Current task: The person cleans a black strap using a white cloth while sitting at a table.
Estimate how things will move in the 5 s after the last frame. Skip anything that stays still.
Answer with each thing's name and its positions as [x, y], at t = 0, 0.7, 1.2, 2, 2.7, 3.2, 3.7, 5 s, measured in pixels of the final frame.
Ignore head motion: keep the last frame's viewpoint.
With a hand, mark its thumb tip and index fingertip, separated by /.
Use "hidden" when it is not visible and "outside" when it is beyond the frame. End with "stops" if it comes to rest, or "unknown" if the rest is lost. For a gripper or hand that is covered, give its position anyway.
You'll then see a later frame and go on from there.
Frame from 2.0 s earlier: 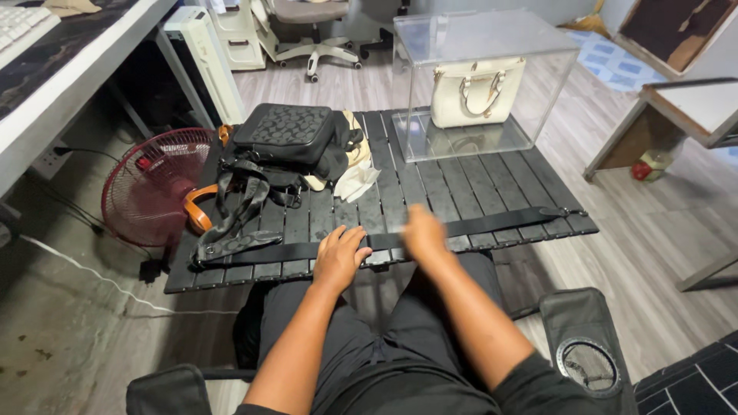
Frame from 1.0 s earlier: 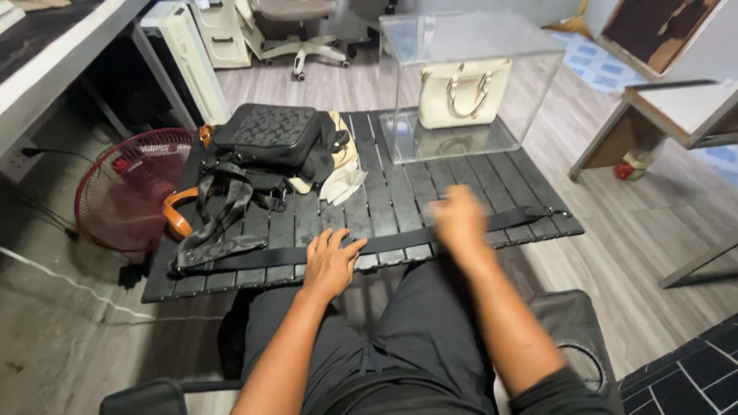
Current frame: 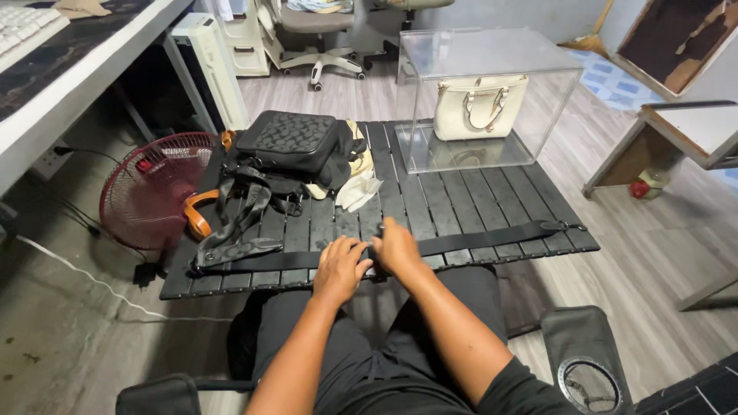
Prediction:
small black brush with white bristles: [379, 240] [418, 234] [378, 247] [431, 241] [493, 228] [413, 237] [387, 251] [476, 232]
right hand: [374, 239]/[386, 227] [416, 233]/[424, 227] [378, 242]/[391, 231] [430, 236]/[439, 224] [488, 230]/[503, 218] [411, 237]/[420, 223] [387, 249]/[398, 241] [472, 230]/[489, 217]

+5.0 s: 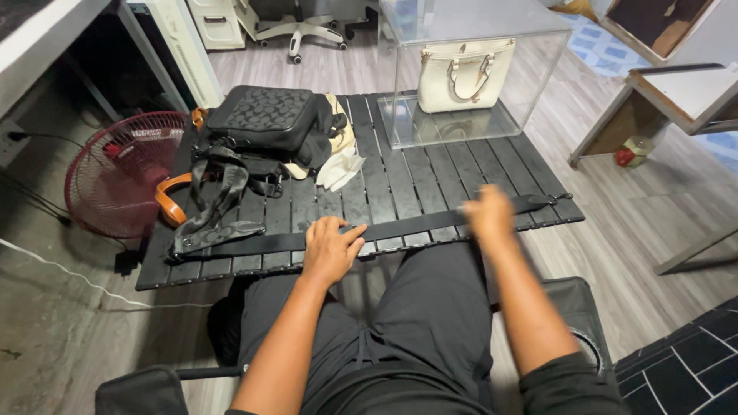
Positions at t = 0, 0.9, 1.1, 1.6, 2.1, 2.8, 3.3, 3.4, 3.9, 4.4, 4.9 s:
small black brush with white bristles: [470, 206] [472, 198] [514, 193] [522, 195] [461, 217] [504, 208] [485, 204] [491, 204] [424, 232] [425, 225] [400, 223]
left hand: [362, 241]/[363, 227] [421, 258]/[415, 225] [419, 257]/[422, 222] [416, 256]/[423, 224] [412, 257]/[423, 224] [403, 264]/[422, 224] [405, 257]/[404, 213] [407, 255]/[404, 212] [416, 241]/[412, 224] [416, 234]/[413, 211] [390, 222]/[388, 214]
right hand: [467, 204]/[483, 191] [477, 195]/[493, 185] [508, 187]/[521, 177] [516, 192]/[527, 183] [463, 221]/[470, 215] [503, 202]/[517, 198] [479, 202]/[496, 194] [489, 200]/[496, 195] [420, 238]/[424, 225] [451, 213]/[452, 200] [447, 216]/[452, 203]

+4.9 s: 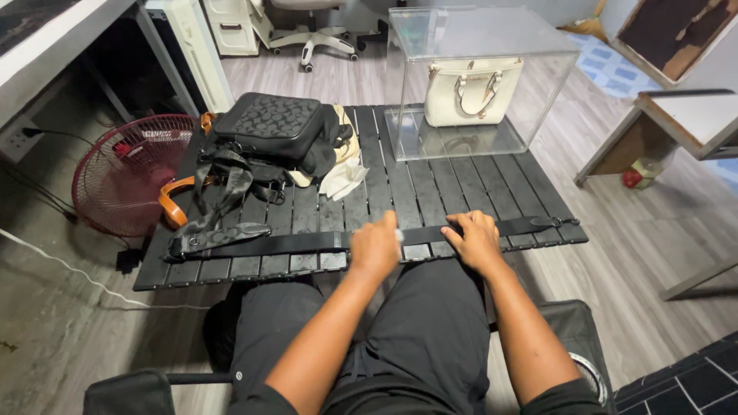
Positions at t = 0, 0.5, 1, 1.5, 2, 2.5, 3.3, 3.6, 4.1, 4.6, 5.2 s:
small black brush with white bristles: [397, 235] [360, 233] [387, 237] [396, 237] [369, 231] [395, 241] [390, 242] [396, 247] [356, 236] [399, 244] [355, 224]
left hand: [387, 234]/[385, 226] [361, 226]/[360, 219] [391, 234]/[384, 227] [388, 234]/[383, 221] [372, 223]/[373, 217] [391, 242]/[387, 231] [382, 240]/[381, 230] [382, 242]/[383, 234] [359, 227]/[357, 221] [386, 242]/[380, 227] [358, 217]/[357, 210]

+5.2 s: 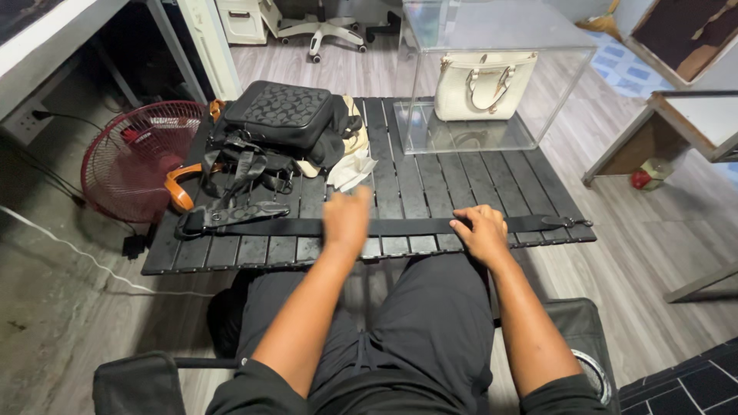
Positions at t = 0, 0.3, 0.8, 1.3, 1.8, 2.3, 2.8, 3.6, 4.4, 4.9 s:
small black brush with white bristles: [362, 212] [374, 216] [396, 222] [407, 226] [399, 230] [433, 220] [399, 220] [482, 204] [384, 226] [381, 221]
left hand: [365, 206]/[365, 198] [378, 214]/[380, 208] [388, 222]/[395, 210] [397, 224]/[402, 213] [392, 235]/[399, 199] [372, 239]/[361, 215] [372, 239]/[364, 217] stops
right hand: [452, 224]/[457, 213] [453, 224]/[457, 213] [454, 223]/[457, 212] [453, 222]/[456, 212] [456, 221]/[457, 215] [438, 219]/[446, 205] [399, 219]/[408, 208] [480, 200]/[490, 193] [391, 225]/[398, 215] [378, 221]/[389, 212]

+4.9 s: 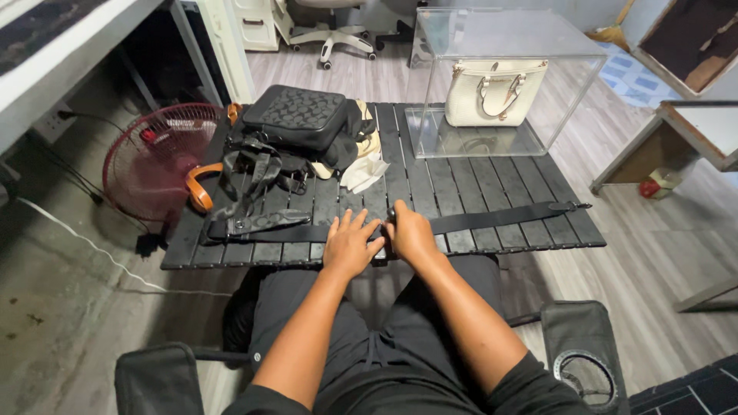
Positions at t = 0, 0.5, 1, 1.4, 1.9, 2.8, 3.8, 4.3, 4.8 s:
small black brush with white bristles: [391, 224] [394, 222] [432, 223] [484, 217] [486, 216] [449, 217] [401, 229] [450, 220] [481, 214]
left hand: [385, 241]/[378, 220] [383, 241]/[379, 219] [385, 242]/[378, 220] [384, 241]/[378, 220] [383, 243]/[375, 221] [387, 243]/[386, 221] [389, 245]/[386, 226] [438, 258]/[443, 222] [446, 257]/[447, 222]
right hand: [388, 224]/[399, 215] [397, 226]/[404, 215] [435, 220]/[438, 214] [484, 207]/[492, 200] [490, 207]/[501, 198] [452, 214]/[462, 204] [404, 231]/[412, 218] [453, 221]/[462, 212] [475, 219]/[485, 209]

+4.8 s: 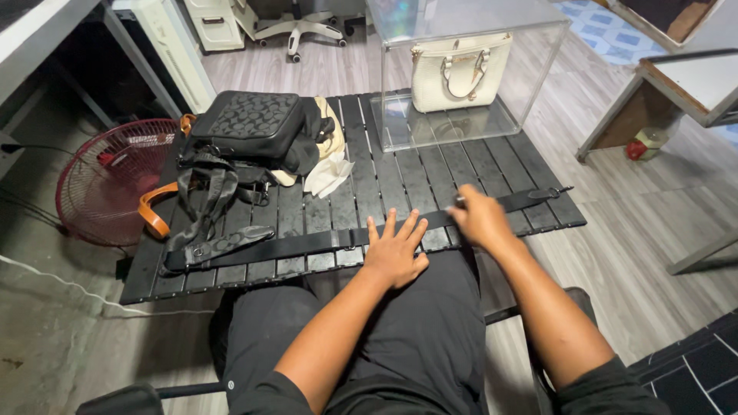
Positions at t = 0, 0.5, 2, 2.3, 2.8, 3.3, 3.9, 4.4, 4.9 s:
small black brush with white bristles: [459, 205] [479, 199] [492, 202] [496, 197] [464, 212] [496, 198] [422, 223] [390, 231] [409, 205]
left hand: [424, 258]/[423, 219] [422, 263]/[420, 223] [425, 260]/[423, 221] [424, 259]/[423, 220] [425, 259]/[423, 220] [415, 249]/[420, 221] [401, 245]/[410, 226] [370, 245]/[373, 225] [370, 245]/[360, 217]
right hand: [453, 211]/[462, 199] [478, 201]/[490, 184] [490, 205]/[501, 198] [492, 198]/[503, 191] [466, 212]/[476, 200] [482, 200]/[492, 189] [424, 223]/[437, 212] [397, 228]/[403, 217] [403, 205]/[405, 197]

